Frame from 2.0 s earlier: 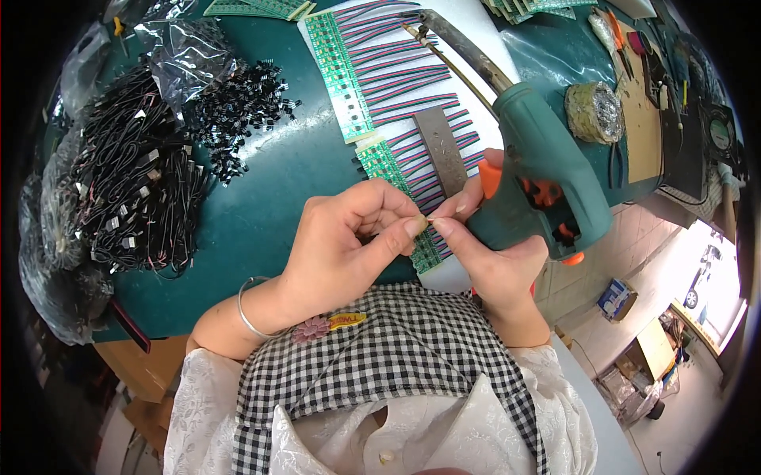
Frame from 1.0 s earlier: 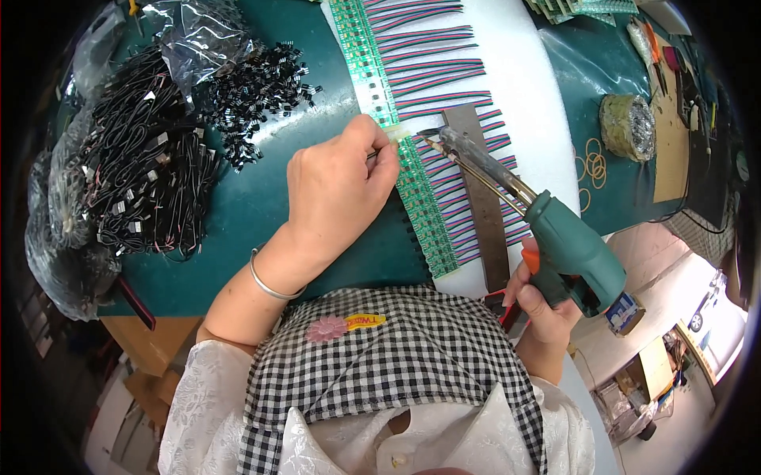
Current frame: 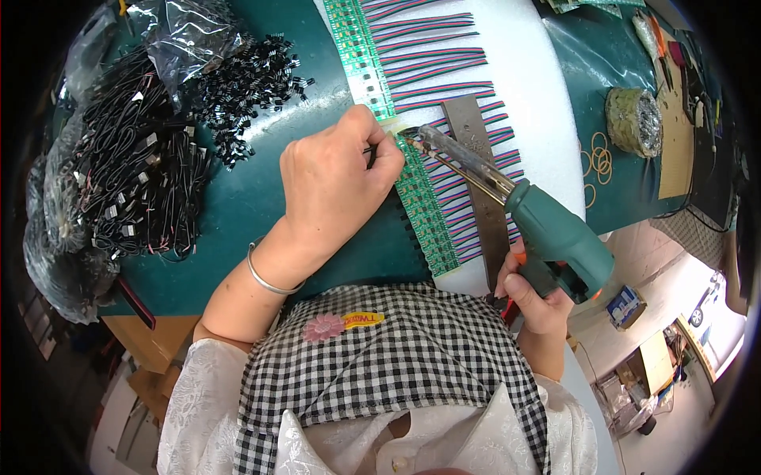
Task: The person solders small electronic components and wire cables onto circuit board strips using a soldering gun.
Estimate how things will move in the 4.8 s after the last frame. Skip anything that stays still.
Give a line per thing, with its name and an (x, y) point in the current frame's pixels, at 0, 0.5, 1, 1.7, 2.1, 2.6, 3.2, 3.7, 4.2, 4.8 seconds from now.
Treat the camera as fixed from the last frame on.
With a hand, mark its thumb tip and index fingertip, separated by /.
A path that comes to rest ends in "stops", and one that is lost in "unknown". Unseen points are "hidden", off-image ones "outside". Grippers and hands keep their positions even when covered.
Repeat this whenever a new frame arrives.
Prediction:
green soldering gun: (547, 226) (545, 227) (561, 230) (559, 238) (548, 235) (576, 231) (590, 232) (589, 235) (598, 240) (580, 250)
black USB cable: (371, 154) (372, 156) (373, 152) (375, 148) (377, 149) (377, 150) (321, 166) stops
black USB cable: hidden hidden hidden hidden hidden hidden hidden hidden (98, 172) (353, 171)
right hand: (503, 281)/(517, 244) (501, 282)/(517, 246) (517, 287)/(530, 237) (514, 294)/(531, 246) (504, 290)/(523, 250) (528, 292)/(545, 234) (542, 298)/(558, 230) (539, 300)/(561, 228) (544, 302)/(567, 234) (535, 304)/(554, 239)

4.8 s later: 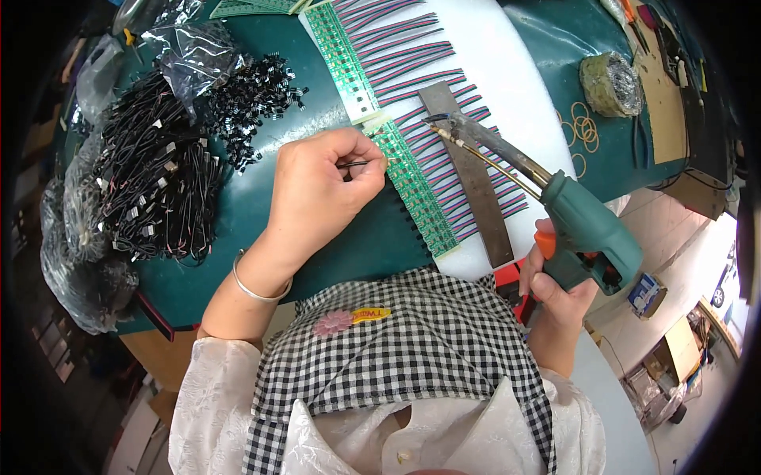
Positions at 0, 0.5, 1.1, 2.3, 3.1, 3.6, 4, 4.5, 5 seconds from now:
green soldering gun: (577, 220) (553, 182) (536, 153) (556, 209) (537, 203) (556, 196) (559, 200) (556, 198) (550, 196)
black USB cable: (348, 167) (372, 209) (401, 231) (361, 142) (360, 141) (353, 138) (357, 139) (277, 158) (276, 161)
left hand: (378, 163)/(376, 162) (415, 200)/(413, 200) (438, 228)/(435, 226) (378, 136)/(369, 140) (376, 137)/(370, 139) (372, 130)/(363, 132) (378, 140)/(375, 132) (376, 131)/(380, 125) (364, 137)/(375, 133)
right hand: (537, 279)/(551, 215) (497, 249)/(519, 194) (473, 224)/(494, 159) (517, 273)/(538, 215) (507, 263)/(520, 226) (521, 260)/(537, 208) stops

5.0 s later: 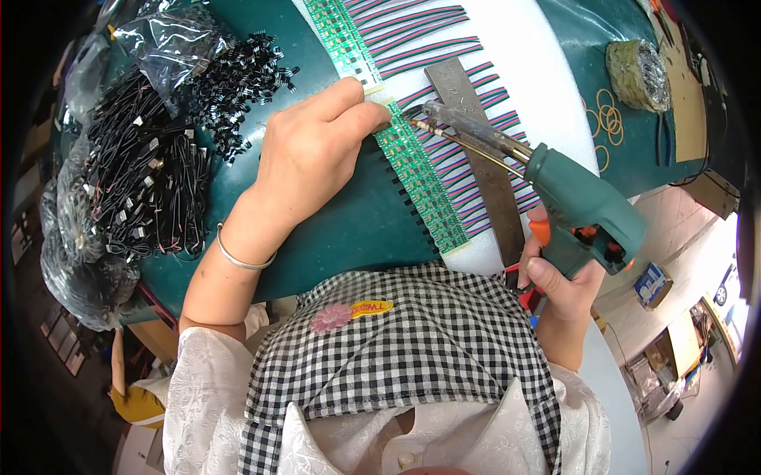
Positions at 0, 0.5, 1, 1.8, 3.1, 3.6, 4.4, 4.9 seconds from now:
green soldering gun: (570, 195) (554, 192) (560, 199) (564, 202) (567, 209) (556, 211) (553, 212) (589, 205)
left hand: (365, 122)/(376, 118) (377, 122)/(378, 118) (374, 123)/(377, 119) (377, 128)/(378, 120) (381, 130)/(385, 121) stops
right hand: (532, 264)/(552, 203) (519, 261)/(536, 202) (523, 269)/(543, 206) (521, 268)/(539, 217) (523, 276)/(543, 221) (516, 271)/(536, 223) (511, 271)/(530, 225) (545, 267)/(562, 205)

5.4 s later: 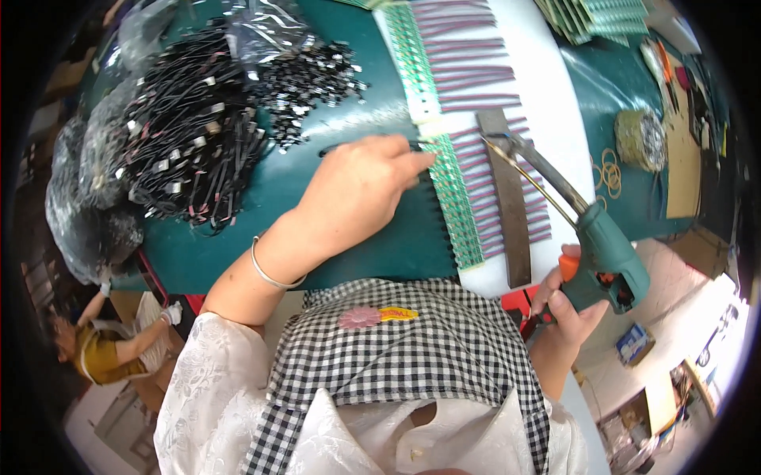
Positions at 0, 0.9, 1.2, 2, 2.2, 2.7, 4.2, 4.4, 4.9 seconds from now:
green soldering gun: (601, 241) (611, 241) (608, 232) (616, 226) (615, 228) (596, 188) (589, 249) (581, 250) (568, 245)
black USB cable: hidden (183, 60) (128, 108) (258, 191) (252, 172) (415, 218) (417, 151) (418, 148) (418, 145)
left hand: (407, 175)/(419, 160) (174, 52)/(176, 47) (112, 61)/(109, 51) (254, 72)/(258, 61) (272, 95)/(273, 90) (442, 200)/(449, 193) (434, 157)/(429, 153) stops
right hand: (557, 292)/(574, 243) (565, 289)/(584, 240) (558, 285)/(580, 230) (556, 278)/(581, 223) (554, 277)/(580, 224) (507, 243)/(553, 178) (549, 294)/(565, 245) (540, 298)/(557, 250) (526, 291)/(545, 254)

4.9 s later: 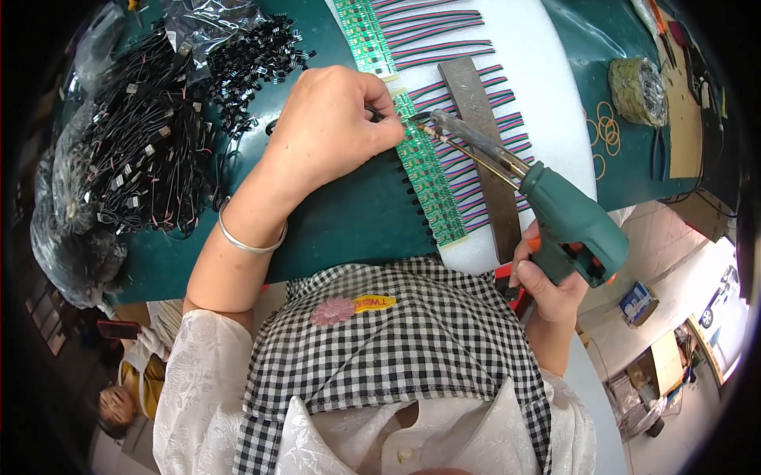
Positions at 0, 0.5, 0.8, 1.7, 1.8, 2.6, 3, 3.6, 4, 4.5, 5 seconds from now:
green soldering gun: (561, 211) (561, 211) (577, 213) (566, 223) (563, 222) (582, 217) (583, 219) (603, 218) (602, 221) (605, 166) (586, 149)
black USB cable: (373, 113) (374, 115) (374, 116) (379, 118) (378, 119) (380, 118) (379, 118) (324, 156) stops
black USB cable: hidden hidden hidden hidden hidden hidden hidden hidden (176, 113) (405, 190) (471, 220)
right hand: (517, 267)/(536, 224) (520, 266)/(540, 218) (532, 271)/(547, 219) (522, 280)/(540, 232) (522, 278)/(540, 231) (534, 275)/(552, 223) (536, 278)/(553, 218) (558, 275)/(576, 213) (554, 275)/(576, 214) (515, 232)/(554, 156) (488, 220)/(535, 148)

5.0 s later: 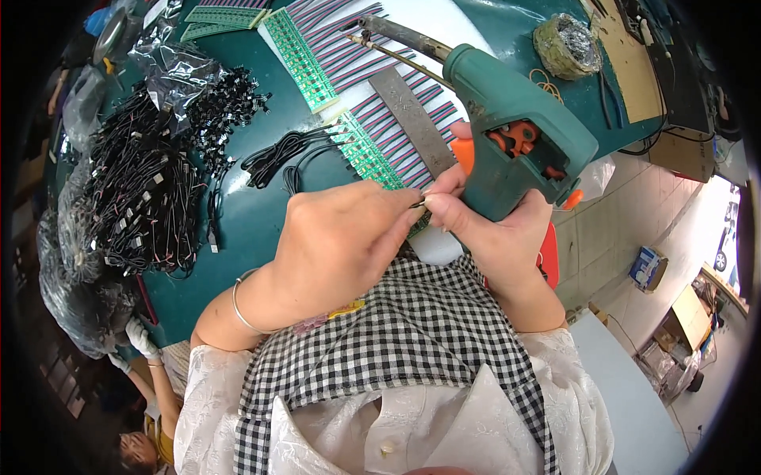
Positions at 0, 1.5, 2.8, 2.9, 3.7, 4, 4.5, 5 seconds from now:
green soldering gun: (505, 113) (520, 196) (534, 202) (529, 206) (523, 206) (517, 206) (536, 198) (547, 195)
black USB cable: (415, 205) (334, 153) (339, 154) (340, 158) (340, 145) stops
left hand: (406, 216)/(409, 198) (349, 149)/(343, 151) (350, 150)/(342, 148) stops
right hand: (429, 202)/(460, 128) (487, 259)/(496, 212) (501, 264)/(509, 215) (499, 264)/(506, 225) (494, 257)/(503, 236) (487, 261)/(497, 226) (498, 259)/(511, 213) (507, 258)/(518, 199)

